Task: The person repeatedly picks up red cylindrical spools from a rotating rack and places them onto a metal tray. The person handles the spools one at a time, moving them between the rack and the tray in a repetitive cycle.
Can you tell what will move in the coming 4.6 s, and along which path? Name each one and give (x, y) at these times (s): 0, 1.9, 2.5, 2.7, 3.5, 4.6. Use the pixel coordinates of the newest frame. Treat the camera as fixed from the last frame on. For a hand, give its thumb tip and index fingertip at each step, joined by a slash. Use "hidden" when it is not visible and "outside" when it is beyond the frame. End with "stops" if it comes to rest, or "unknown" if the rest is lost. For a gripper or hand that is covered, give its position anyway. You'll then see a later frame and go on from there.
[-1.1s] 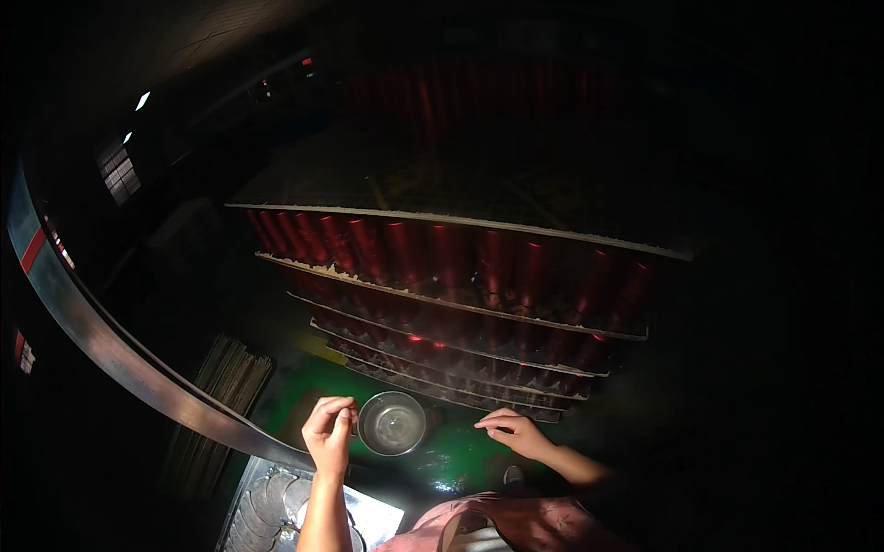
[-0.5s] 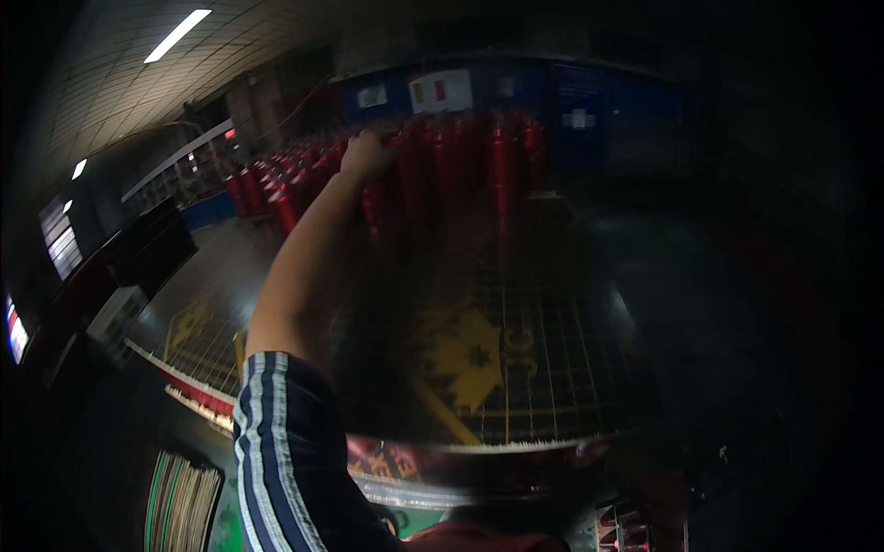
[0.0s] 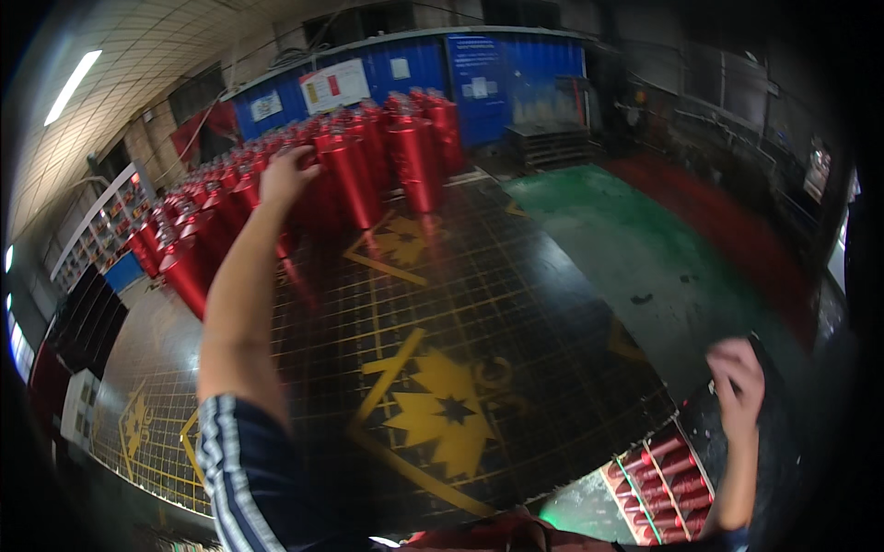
red cylindrical bottle: (417, 166) hidden (262, 540) (291, 551) outside hidden
left hand: (312, 170)/(304, 149) outside outside outside unknown
right hand: (716, 373)/(711, 359) outside/(174, 544) (278, 539)/(263, 551) (305, 545)/outside outside outside

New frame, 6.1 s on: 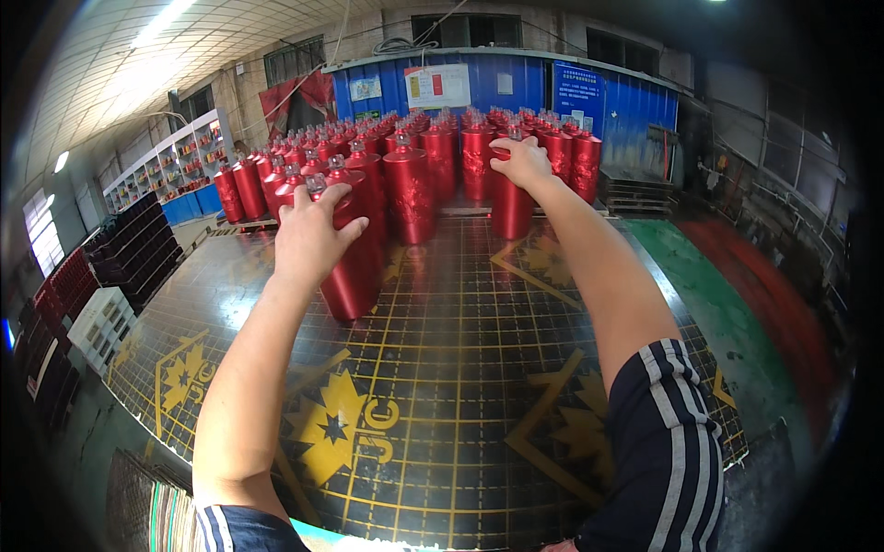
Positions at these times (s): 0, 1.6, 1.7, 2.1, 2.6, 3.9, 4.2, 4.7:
red cylindrical bottle: (345, 259) outside outside outside hidden hidden hidden hidden
red cylindrical bottle: (511, 193) (255, 546) (264, 551) outside outside hidden hidden hidden
left hand: (358, 225)/(342, 187) outside/(251, 541) outside/(251, 544) outside unknown
right hand: (490, 164)/(493, 143) (298, 526)/(261, 542) (304, 531)/(271, 545) outside outside outside (681, 499)/(675, 502) (728, 418)/(722, 401)

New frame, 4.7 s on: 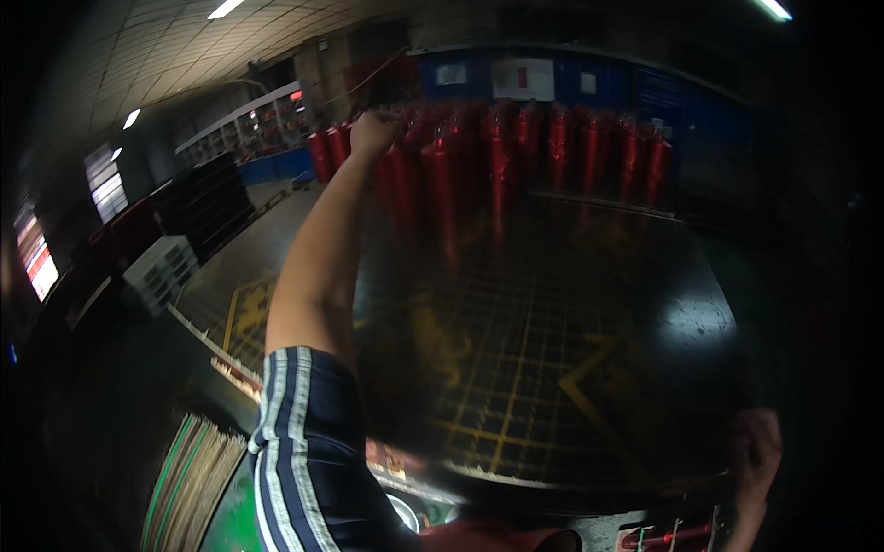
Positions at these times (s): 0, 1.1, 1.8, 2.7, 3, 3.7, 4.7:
pair of red cylindrical bottles: (399, 186) (403, 194) (265, 245) (248, 261) (297, 221) stops
pair of red cylindrical bottles: (503, 168) (502, 175) (488, 202) (566, 215) (581, 221) (580, 220) (587, 242)
pair of red cylindrical bottles: hidden hidden (420, 171) (420, 171) (420, 171) (430, 170) (410, 225)
left hand: (404, 128)/(401, 124) (413, 131)/(401, 130) (279, 178)/(280, 176) (218, 177)/(216, 175) (349, 94)/(356, 70) (410, 114)/(400, 110) (416, 139)/(412, 142)
right hand: (749, 430)/(747, 412) (492, 128)/(497, 117) (432, 134)/(446, 140) (529, 139)/(541, 151) (546, 151)/(554, 159) (548, 149)/(551, 159) (553, 162)/(556, 169)

